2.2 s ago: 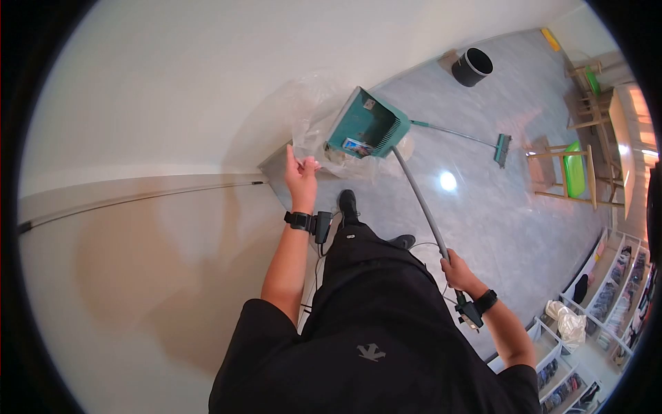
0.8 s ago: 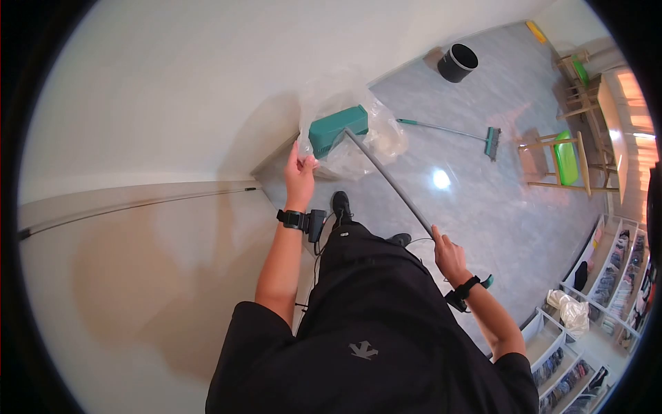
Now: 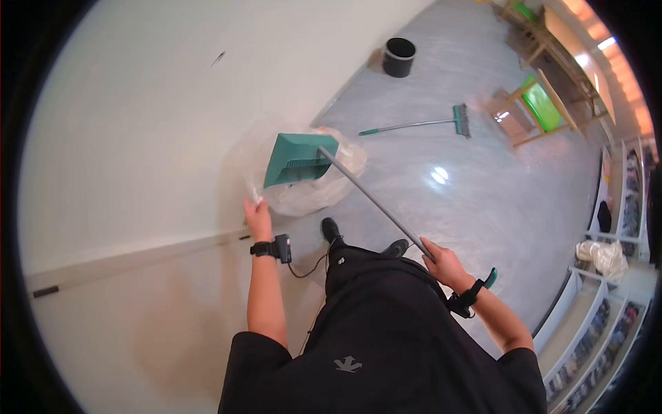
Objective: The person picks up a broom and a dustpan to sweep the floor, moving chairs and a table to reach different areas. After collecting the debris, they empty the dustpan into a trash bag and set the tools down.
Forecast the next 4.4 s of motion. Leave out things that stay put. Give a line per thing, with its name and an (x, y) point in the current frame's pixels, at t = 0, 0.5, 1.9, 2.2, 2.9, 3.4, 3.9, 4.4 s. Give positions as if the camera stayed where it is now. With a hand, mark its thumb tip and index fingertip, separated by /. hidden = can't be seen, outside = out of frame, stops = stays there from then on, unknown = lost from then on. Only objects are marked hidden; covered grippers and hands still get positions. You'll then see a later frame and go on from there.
green long-handled dustpan: (302, 158) (405, 94) hidden hidden (378, 90) (387, 54) (395, 71) (441, 84)
green broom with metal handle: (424, 124) (424, 124) hidden (426, 124) (419, 134) (459, 97) (478, 120) (497, 186)
left hand: (264, 200)/(247, 197) (443, 202)/(426, 178) unknown
right hand: (425, 257)/(423, 237) (457, 200)/(449, 204) unknown

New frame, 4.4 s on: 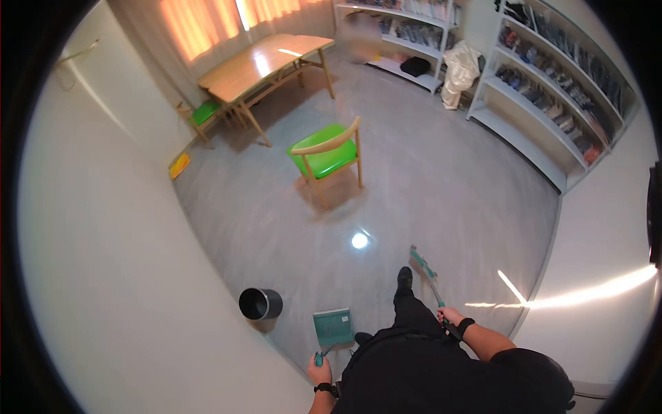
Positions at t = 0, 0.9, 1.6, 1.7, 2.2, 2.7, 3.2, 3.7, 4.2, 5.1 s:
green long-handled dustpan: (333, 328) (413, 191) (444, 124) (447, 124) (447, 99) (423, 64) (400, 55) (393, 47) stops
green broom with metal handle: (432, 284) (510, 225) (518, 156) (519, 155) (510, 125) (475, 90) (430, 64) (414, 52) (413, 53) (406, 52)
left hand: (323, 358)/(314, 355) (374, 190)/(363, 185) (416, 115)/(408, 114) (418, 109)/(409, 110) (424, 82)/(416, 81) (411, 59)/(405, 58) (392, 54)/(388, 53) (385, 48)/(384, 47) (390, 51)/(390, 50) (391, 50)/(391, 49)
right hand: (436, 309)/(439, 314) (502, 248)/(503, 251) (515, 170)/(513, 169) (515, 165)/(512, 163) (503, 132)/(503, 132) (478, 96)/(478, 97) (431, 65)/(432, 69) (420, 52)/(422, 57) (417, 54)/(420, 60) (414, 53)/(415, 58)

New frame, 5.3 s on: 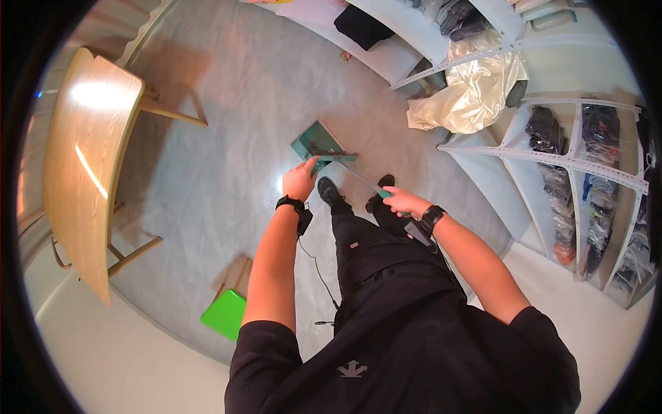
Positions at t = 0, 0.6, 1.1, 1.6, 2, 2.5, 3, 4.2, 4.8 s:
green long-handled dustpan: (317, 146) (319, 147) (319, 145) (282, 157) (213, 124) (160, 38) outside hidden hidden
green broom with metal handle: (357, 175) (382, 159) (376, 152) (385, 80) (333, 37) outside outside hidden hidden
left hand: (317, 172)/(317, 159) (319, 176)/(320, 161) (309, 190)/(302, 178) (267, 202)/(258, 209) (220, 157)/(209, 163) (157, 64)/(150, 72) (122, 17)/(119, 24) unknown
right hand: (386, 202)/(384, 190) (392, 201)/(397, 184) (423, 179)/(415, 172) (415, 109)/(418, 113) (376, 53)/(378, 51) outside unknown

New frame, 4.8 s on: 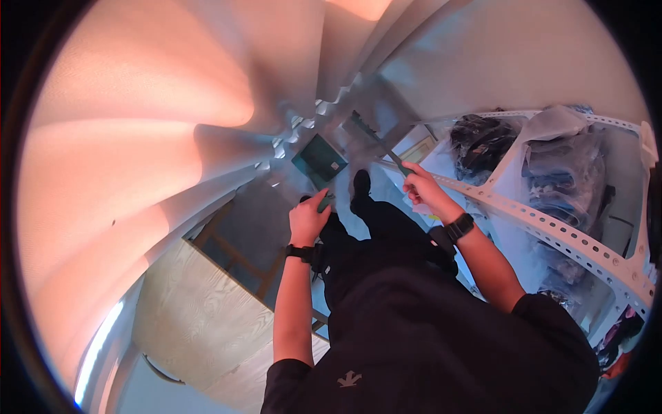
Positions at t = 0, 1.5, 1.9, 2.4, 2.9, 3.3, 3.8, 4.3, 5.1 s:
green long-handled dustpan: (319, 161) (368, 376) (423, 392) (424, 402) outside outside outside outside outside
green broom with metal handle: (383, 146) (385, 400) (435, 409) (435, 413) outside outside outside outside outside
left hand: (327, 206)/(324, 189) (395, 372)/(381, 375) (435, 385)/(428, 387) (438, 397)/(434, 397) outside outside outside outside outside
right hand: (406, 182)/(403, 166) (401, 400)/(393, 395) (447, 405)/(441, 402) (451, 409)/(446, 407) outside outside outside outside outside

